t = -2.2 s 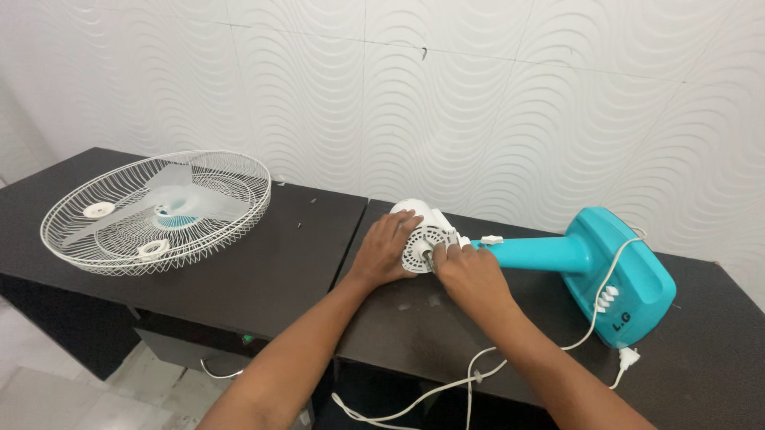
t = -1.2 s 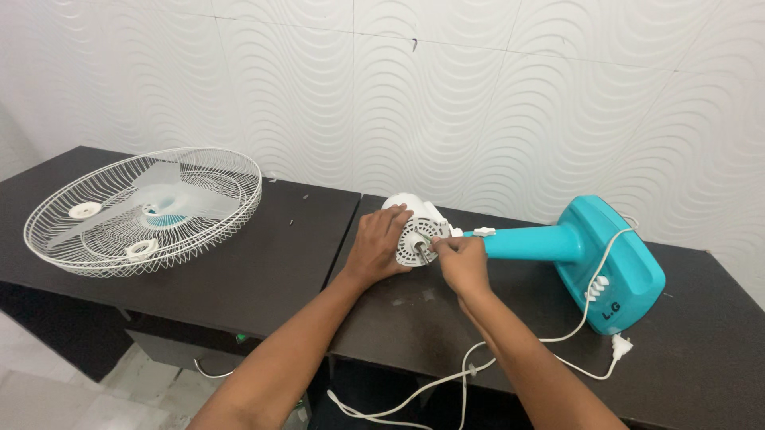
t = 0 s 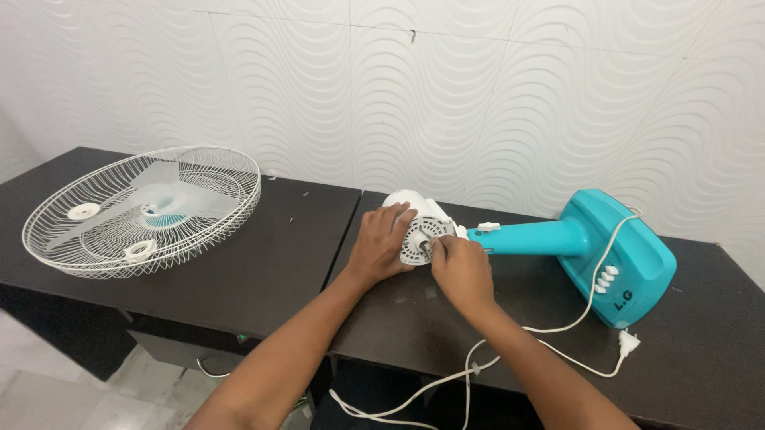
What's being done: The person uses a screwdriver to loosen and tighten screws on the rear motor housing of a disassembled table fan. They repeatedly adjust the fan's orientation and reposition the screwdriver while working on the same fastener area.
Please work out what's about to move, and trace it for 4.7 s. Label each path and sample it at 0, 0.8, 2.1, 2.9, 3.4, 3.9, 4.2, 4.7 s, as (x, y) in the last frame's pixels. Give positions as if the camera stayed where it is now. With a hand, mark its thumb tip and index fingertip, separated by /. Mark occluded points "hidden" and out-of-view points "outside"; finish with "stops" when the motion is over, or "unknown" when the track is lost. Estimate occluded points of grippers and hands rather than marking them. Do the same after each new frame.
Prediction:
teal table fan body with white motor housing: (521, 239) (522, 240) (523, 236) (518, 238) (522, 247) (524, 256) (497, 230) (468, 206)
small green-handled screwdriver: (430, 239) hidden (475, 236) (471, 254) (478, 232) (472, 239) (463, 195) (463, 158)
left hand: (416, 260)/(415, 210) (414, 263)/(414, 211) (413, 262)/(408, 202) (416, 262)/(397, 196) (407, 262)/(400, 207) (407, 251)/(378, 184) (399, 226)/(381, 200) (444, 259)/(427, 200)
right hand: (434, 240)/(436, 248) (444, 257)/(440, 245) (476, 246)/(481, 241) (475, 262)/(475, 265) (472, 269)/(485, 225) (462, 251)/(483, 231) (444, 216)/(470, 195) (429, 162)/(459, 164)

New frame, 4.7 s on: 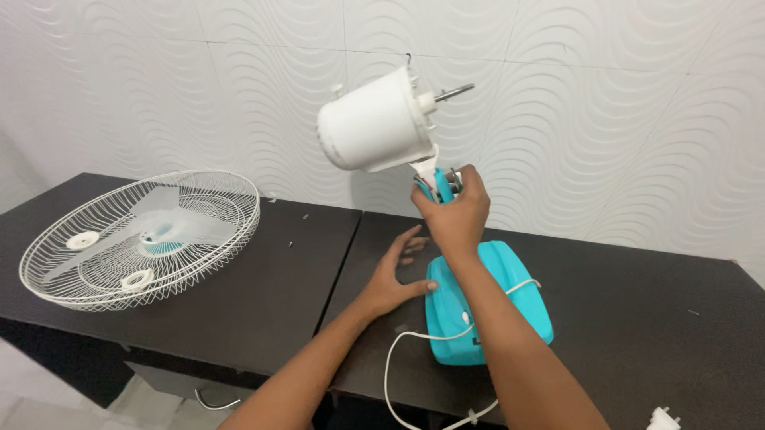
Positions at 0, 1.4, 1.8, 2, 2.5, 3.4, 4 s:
teal table fan body with white motor housing: (459, 233) (466, 245) (463, 244) (461, 246) (463, 267) (472, 256) (469, 258)
small green-handled screwdriver: (452, 182) hidden (512, 192) (490, 182) (506, 191) (479, 204) (476, 198)
left hand: (436, 288)/(418, 224) (406, 138)/(432, 146) (448, 98)/(489, 115) (456, 99)/(512, 121) (430, 109)/(494, 119) (411, 116)/(462, 118) (405, 108)/(457, 111)
right hand: (417, 186)/(448, 188) (452, 207)/(493, 160) (462, 193)/(548, 144) (446, 185)/(535, 118) (447, 188)/(542, 115) (447, 197)/(477, 213) (449, 196)/(471, 209)

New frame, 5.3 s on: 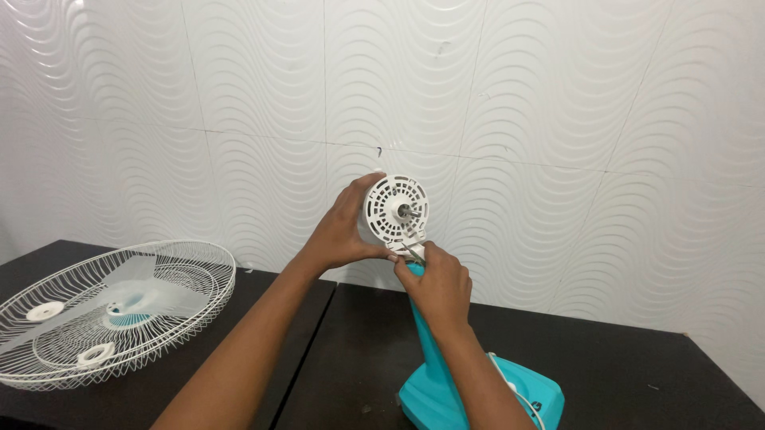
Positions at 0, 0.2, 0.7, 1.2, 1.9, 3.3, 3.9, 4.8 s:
teal table fan body with white motor housing: (428, 320) (426, 320) (426, 319) (429, 318) (437, 309) (438, 307) (431, 305) (433, 302)
small green-handled screwdriver: (415, 253) (410, 254) (410, 252) (424, 260) (472, 285) (458, 250) (452, 262) (459, 289)
left hand: (398, 264)/(384, 176) (391, 262)/(380, 177) (383, 255)/(382, 173) (389, 269)/(387, 173) (429, 260)/(456, 180) (437, 264)/(461, 182) (436, 264)/(461, 182) (428, 258)/(447, 174)
right hand: (397, 260)/(420, 268) (393, 260)/(416, 266) (394, 258)/(416, 264) (399, 262)/(413, 259) (448, 273)/(477, 266) (461, 264)/(461, 244) (446, 267)/(455, 248) (454, 284)/(459, 264)

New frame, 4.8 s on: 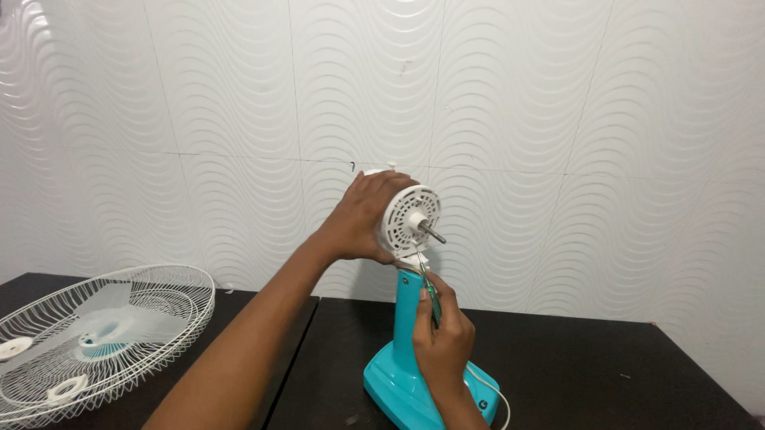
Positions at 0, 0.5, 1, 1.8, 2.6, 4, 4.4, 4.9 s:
teal table fan body with white motor housing: (408, 311) (400, 304) (390, 302) (453, 346) (445, 358) (453, 353) (454, 347) (453, 340)
small green-handled screwdriver: (432, 296) (419, 269) (413, 307) (441, 311) (437, 322) (359, 355) (350, 349) (357, 346)
left hand: (400, 267)/(413, 184) (372, 254)/(384, 174) (352, 250)/(349, 176) (366, 360)/(302, 309) (340, 376)/(326, 320) (346, 389)/(327, 325) stops
right hand: (426, 291)/(430, 272) (414, 270)/(418, 255) (383, 314)/(415, 290) (436, 367)/(433, 331) (440, 377)/(428, 342) (368, 366)/(369, 351) (374, 371)/(355, 345) (360, 354)/(368, 350)

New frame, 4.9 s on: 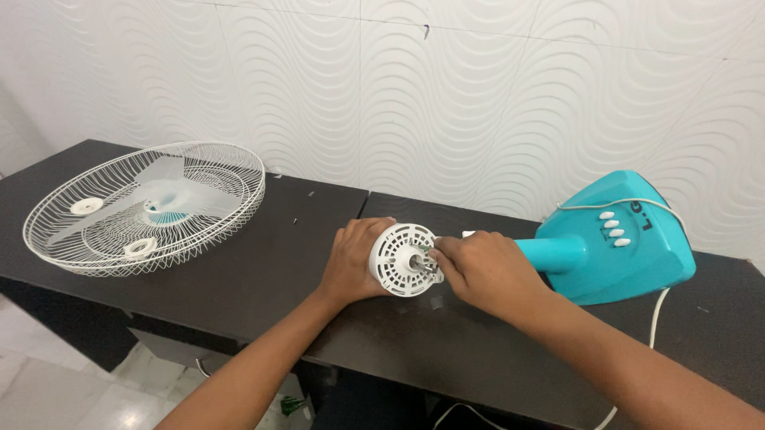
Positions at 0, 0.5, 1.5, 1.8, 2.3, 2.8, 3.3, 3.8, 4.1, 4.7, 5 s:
small green-handled screwdriver: (427, 248) (441, 249) (461, 236) (478, 228) (477, 235) (475, 235) (477, 234) (471, 240) (466, 238) (458, 270) (455, 272)
left hand: (410, 289)/(394, 224) (410, 289)/(394, 222) (400, 276)/(397, 216) (401, 270)/(398, 208) (406, 272)/(396, 209) (408, 270)/(396, 209) (408, 269)/(397, 210) (396, 275)/(404, 209) (317, 225)/(320, 196) (306, 219)/(317, 205) (340, 238)/(357, 222)
right hand: (431, 257)/(438, 253) (440, 260)/(451, 239) (468, 245)/(474, 236) (463, 250)/(490, 231) (449, 263)/(486, 239) (448, 263)/(484, 235) (448, 261)/(485, 235) (447, 270)/(476, 239) (446, 264)/(476, 238) (438, 279)/(466, 264) (440, 287)/(461, 275)

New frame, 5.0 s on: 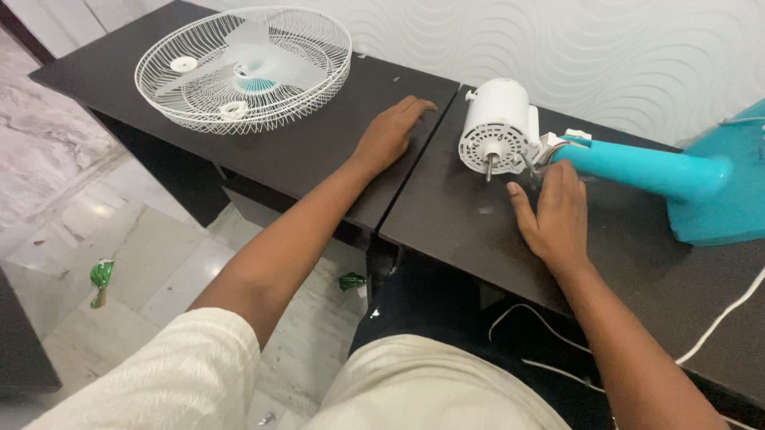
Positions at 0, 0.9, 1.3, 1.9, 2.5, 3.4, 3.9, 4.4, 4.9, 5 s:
teal table fan body with white motor housing: (633, 168) (633, 168) (633, 168) (633, 168) (635, 141) (648, 126) (667, 151) (680, 186) (683, 185) (685, 180)
small green-handled screwdriver: (533, 174) (517, 197) (500, 212) (530, 197) (563, 179) (562, 181) (571, 188) (547, 181) (553, 173) (553, 174)
small metal screw: hidden (477, 158) (490, 175) (517, 164) (549, 151) (557, 152) (567, 143) (553, 130) (549, 133) (547, 135)
left hand: (410, 124)/(431, 107) (469, 174)/(453, 112) (480, 190)/(458, 115) (464, 164)/(467, 113) (498, 177)/(513, 132) (510, 132)/(487, 20) (526, 142)/(501, 69) (533, 164)/(511, 88) (536, 166)/(521, 92) (537, 167)/(520, 93)
right hand: (513, 188)/(540, 179) (494, 193)/(500, 174) (486, 202)/(486, 176) (506, 178)/(519, 168) (536, 161)/(537, 168) (539, 163)/(539, 170) (546, 165)/(553, 156) (532, 157)/(541, 146) (529, 158)/(538, 150) (527, 160)/(537, 154)

